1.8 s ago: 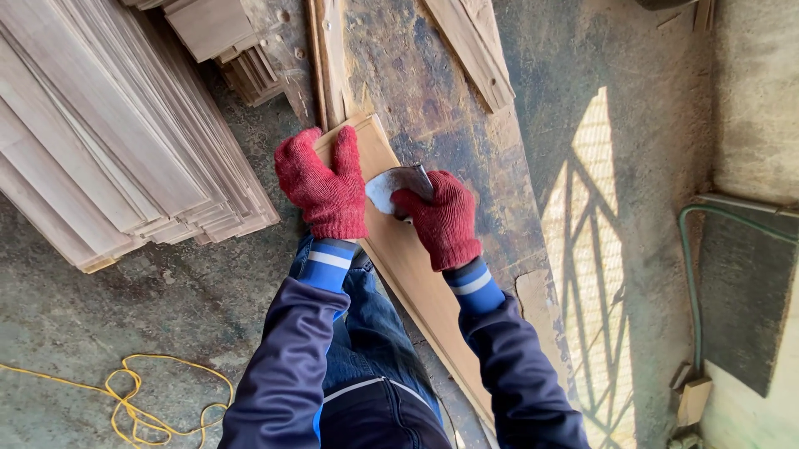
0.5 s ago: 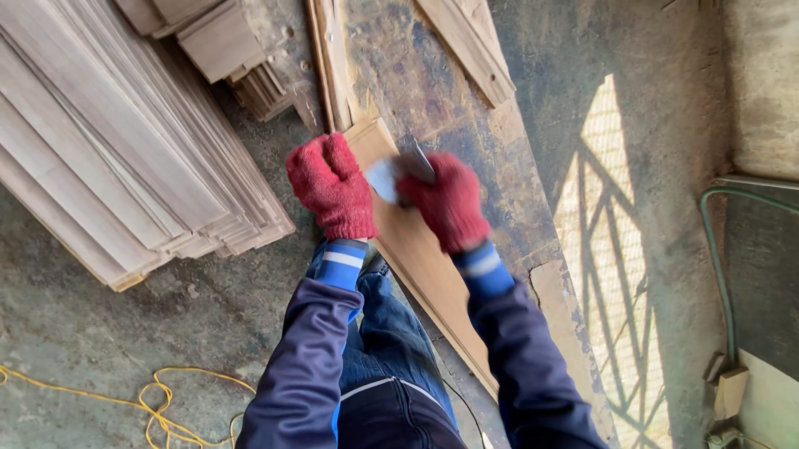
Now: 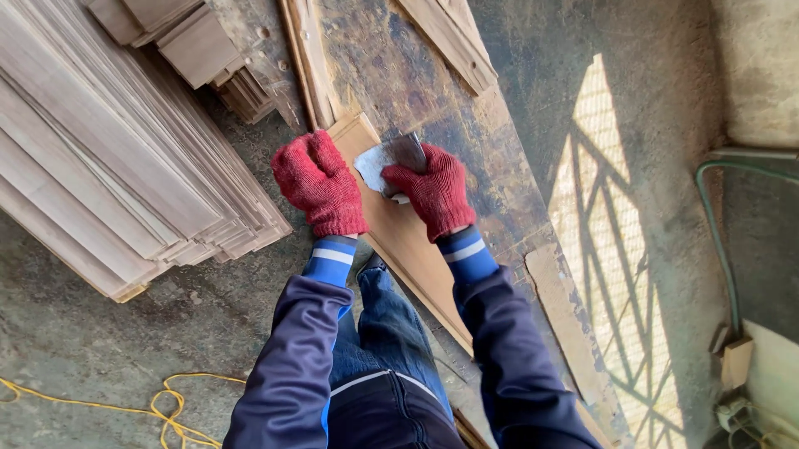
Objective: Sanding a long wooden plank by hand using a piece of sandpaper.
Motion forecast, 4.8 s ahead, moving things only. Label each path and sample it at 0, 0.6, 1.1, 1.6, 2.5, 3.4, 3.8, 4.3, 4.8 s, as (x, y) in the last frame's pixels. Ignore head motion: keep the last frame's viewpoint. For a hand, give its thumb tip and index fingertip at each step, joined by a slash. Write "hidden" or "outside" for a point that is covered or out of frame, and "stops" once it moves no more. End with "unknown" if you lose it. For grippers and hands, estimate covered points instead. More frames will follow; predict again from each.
long wooden plank: (442, 284) (447, 294) (439, 288) (442, 295) (490, 319) (505, 324) (494, 316) stops
folded pale blue sandpaper: (387, 163) (408, 207) (404, 196) (390, 171) (448, 211) (469, 256) (421, 185) (496, 295) (516, 318)
left hand: (321, 131)/(312, 135) (321, 134)/(313, 139) (320, 129)/(312, 136) (325, 130)/(317, 136) (363, 123)/(329, 125) (370, 126)/(335, 134) (366, 129)/(333, 131) (367, 132)/(332, 141) (367, 131)/(331, 139)
right hand: (374, 177)/(398, 172) (403, 218)/(422, 219) (392, 206)/(414, 212) (380, 181)/(402, 183) (448, 218)/(460, 222) (458, 252)/(469, 259) (423, 194)/(434, 205) (498, 297)/(505, 302) (509, 314)/(513, 322)

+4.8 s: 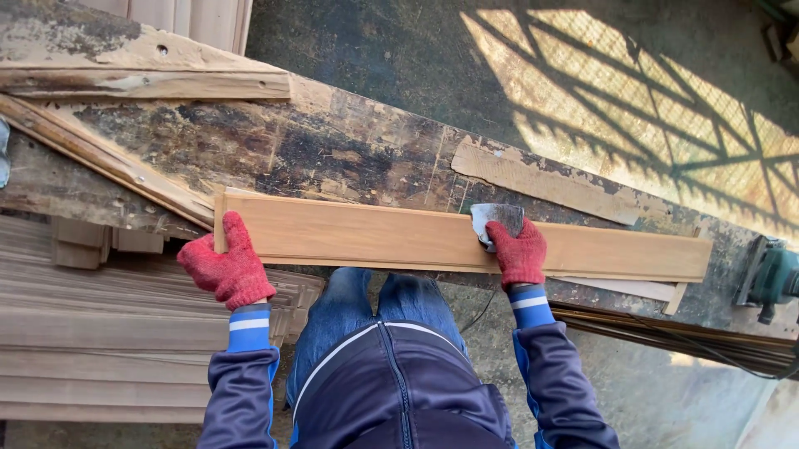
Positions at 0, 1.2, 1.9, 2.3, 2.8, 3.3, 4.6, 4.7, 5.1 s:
long wooden plank: (459, 242) (460, 242) (472, 240) (476, 233) (456, 232) (436, 238) (413, 231) (417, 232) (421, 229)
folded pale blue sandpaper: (496, 222) (452, 252) (492, 248) (521, 251) (497, 248) (474, 251) (420, 250) (372, 246) (415, 248)
left hand: (229, 209)/(215, 236) (225, 209)/(214, 236) (241, 215)/(209, 231) (375, 187)/(332, 174) (361, 190)/(331, 172) (328, 189)/(305, 177) (309, 185)/(273, 164) (304, 187)/(270, 167) (293, 200)/(258, 176)
right hand: (484, 224)/(498, 227) (444, 258)/(459, 258) (496, 253)/(500, 241) (517, 254)/(531, 253) (492, 250)/(509, 252) (469, 253)/(480, 255) (424, 252)/(426, 248) (379, 246)/(389, 244) (407, 249)/(431, 247)

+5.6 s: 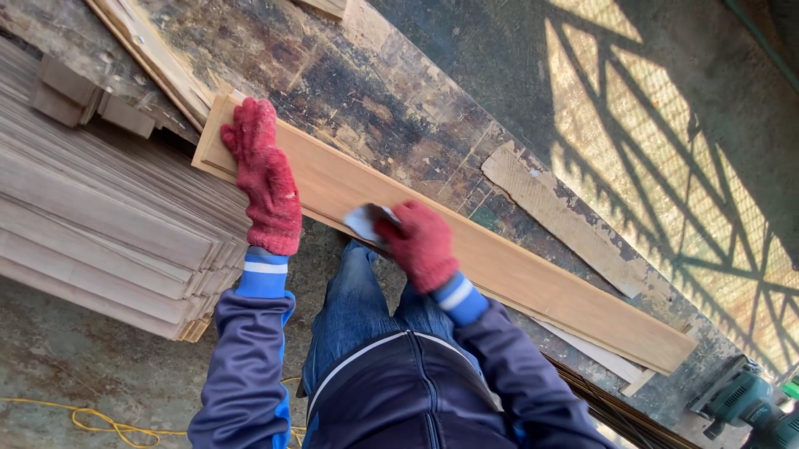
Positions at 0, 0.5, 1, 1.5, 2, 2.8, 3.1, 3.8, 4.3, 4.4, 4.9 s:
long wooden plank: (424, 233) (439, 244) (437, 242) (433, 234) (429, 226) (423, 228) (444, 237) (439, 235) (440, 233) (447, 237) (547, 272)
folded pale blue sandpaper: (370, 222) (408, 194) (428, 199) (580, 278) (533, 301) (695, 383) (703, 394) (730, 394) (724, 387) stops
left hand: (286, 150)/(274, 103) (344, 149)/(305, 110) (338, 144)/(306, 107) (326, 149)/(298, 118) (350, 195)/(329, 140) (472, 297)/(473, 239) (516, 310)/(536, 256) (514, 297)/(519, 255) (533, 303)/(544, 250) (548, 301)/(562, 253) (508, 324)/(504, 309)
right hand: (371, 222)/(395, 227) (406, 192)/(422, 203) (417, 194)/(434, 204) (560, 278)/(570, 275) (545, 288)/(556, 283) (680, 384)/(682, 382) (686, 388)/(708, 396) (671, 370)/(709, 371) (676, 367)/(692, 368) (670, 349)/(688, 346) (676, 353)/(685, 348)

